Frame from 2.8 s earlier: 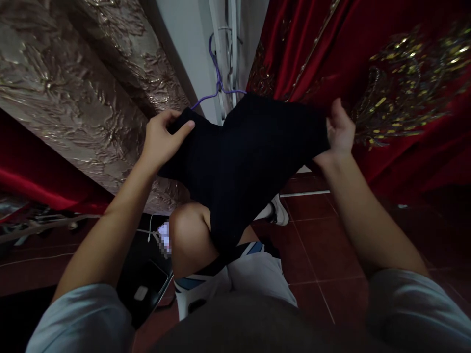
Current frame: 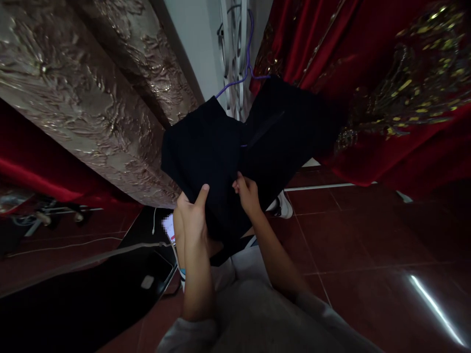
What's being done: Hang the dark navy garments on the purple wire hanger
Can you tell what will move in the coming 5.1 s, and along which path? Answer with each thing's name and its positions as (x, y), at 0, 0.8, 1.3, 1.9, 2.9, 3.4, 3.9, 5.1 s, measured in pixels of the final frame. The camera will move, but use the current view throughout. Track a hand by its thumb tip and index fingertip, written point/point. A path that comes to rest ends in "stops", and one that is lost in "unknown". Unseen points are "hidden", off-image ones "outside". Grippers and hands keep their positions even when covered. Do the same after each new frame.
dark navy garment: (235, 162) (238, 157) (236, 158) (244, 169) (242, 200) (238, 200) (242, 200) (228, 178)
purple wire hanger: (244, 82) (244, 82) (244, 82) (244, 82) (244, 82) (244, 82) (244, 82) (247, 93)
left hand: (208, 186)/(202, 181) (249, 201)/(250, 200) (241, 198)/(242, 203) (244, 148)/(247, 135) (228, 150)/(226, 155) (240, 138)/(239, 142) (241, 173)/(242, 182) (176, 128)/(175, 137)
right hand: (237, 176)/(233, 187) (244, 196)/(250, 209) (244, 193)/(243, 203) (256, 104)/(260, 121) (257, 185)/(260, 188) (238, 170)/(241, 168) unknown

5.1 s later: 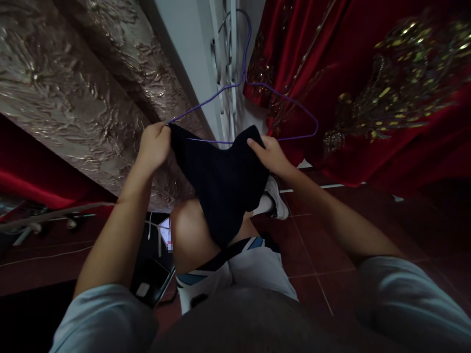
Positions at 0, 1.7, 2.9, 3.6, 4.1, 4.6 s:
dark navy garment: (223, 181) (241, 161) hidden (235, 152) (234, 165) (232, 164)
purple wire hanger: (241, 98) (236, 89) hidden (214, 48) (220, 90) (222, 93)
left hand: (171, 132)/(170, 141) (192, 117)/(189, 120) unknown
right hand: (249, 138)/(258, 149) (310, 106)/(295, 119) (242, 194)/(232, 178) (318, 53)/(317, 76) (314, 128)/(317, 126) (231, 190)/(233, 189)

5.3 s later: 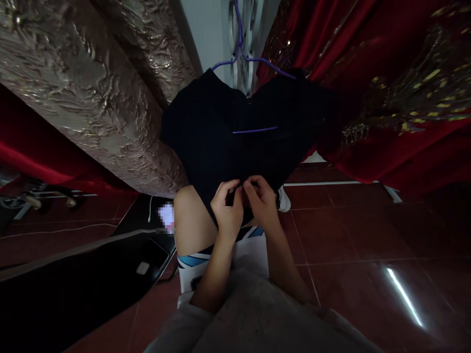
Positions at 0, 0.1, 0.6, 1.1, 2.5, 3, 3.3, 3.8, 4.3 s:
dark navy garment: (237, 147) (238, 147) (232, 145) (235, 138) (247, 187) (238, 177) (252, 158) (232, 174) (234, 166)
left hand: (239, 188)/(241, 182) (239, 187)/(238, 180) (241, 184)/(236, 185) (246, 171)/(245, 157) (222, 124)/(219, 134) (236, 141)/(234, 147) (237, 186)/(237, 193) (212, 163)/(213, 167) (173, 128)/(170, 135)
right hand: (245, 181)/(244, 185) (245, 182)/(244, 184) (248, 129)/(245, 144) (252, 57)/(249, 91) (264, 167)/(265, 175) (249, 133)/(249, 141) (259, 95)/(258, 95) (254, 110)/(259, 125) (278, 114)/(289, 120)

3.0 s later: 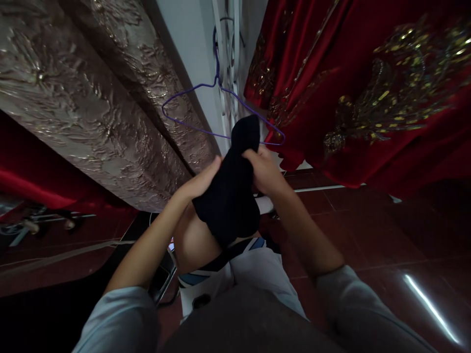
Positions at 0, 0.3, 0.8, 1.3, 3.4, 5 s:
dark navy garment: (232, 191) (243, 173) (227, 188) (229, 180) (240, 156) (227, 165)
purple wire hanger: (219, 101) (219, 101) (219, 101) (219, 101) (222, 88) (234, 74)
left hand: (226, 159)/(226, 164) (232, 200)/(233, 206) (208, 179)/(209, 182) (171, 149)/(168, 156) (188, 111)/(188, 117) (231, 246)/(237, 228)
right hand: (238, 151)/(239, 158) (244, 119)/(243, 119) (243, 129)/(249, 141) (264, 131)/(275, 136) (344, 82)/(292, 104) (281, 124)/(286, 86)

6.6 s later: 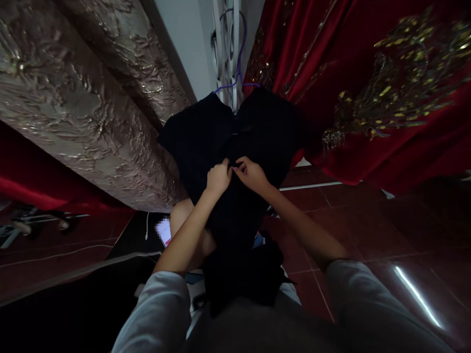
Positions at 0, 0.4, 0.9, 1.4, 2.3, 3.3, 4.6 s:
dark navy garment: (235, 191) (236, 170) (237, 174) (228, 167) (245, 158) (247, 193) (254, 197)
left hand: (231, 169)/(230, 163) (241, 193)/(240, 180) (233, 200)/(232, 193) (242, 193)/(242, 190) unknown
right hand: (235, 169)/(235, 164) (242, 185)/(244, 196) (237, 193)/(235, 204) (250, 97)/(242, 121) (230, 170)/(233, 182) (247, 138)/(254, 143) (277, 138)/(283, 145)

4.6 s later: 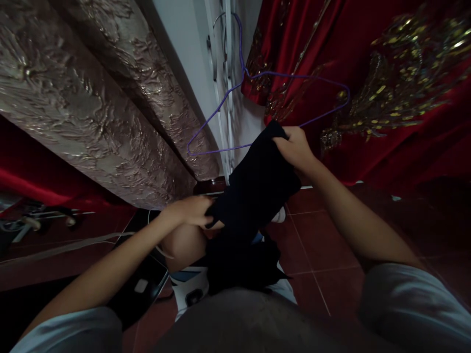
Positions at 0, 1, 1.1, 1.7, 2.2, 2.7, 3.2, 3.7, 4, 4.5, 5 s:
dark navy garment: (250, 196) (228, 187) (227, 187) (244, 178) (245, 169) (238, 174) (211, 216) (225, 189) (230, 168) (239, 174) (244, 165)
purple wire hanger: (254, 98) (245, 102) (245, 99) (228, 86) (233, 86) (232, 84) (184, 149) (175, 120) (209, 60) (221, 87) (223, 84)
left hand: (212, 217)/(210, 214) (188, 121)/(191, 118) (199, 116)/(201, 111) (197, 100)/(197, 95) (190, 119)/(189, 115) (201, 110)/(213, 109) (198, 175)/(198, 165) (161, 146)/(141, 110) (205, 179)/(216, 154) (227, 179)/(225, 155) (231, 192)/(231, 182)
right hand: (273, 137)/(280, 145) (257, 146)/(260, 153) (258, 149)/(254, 149) unknown

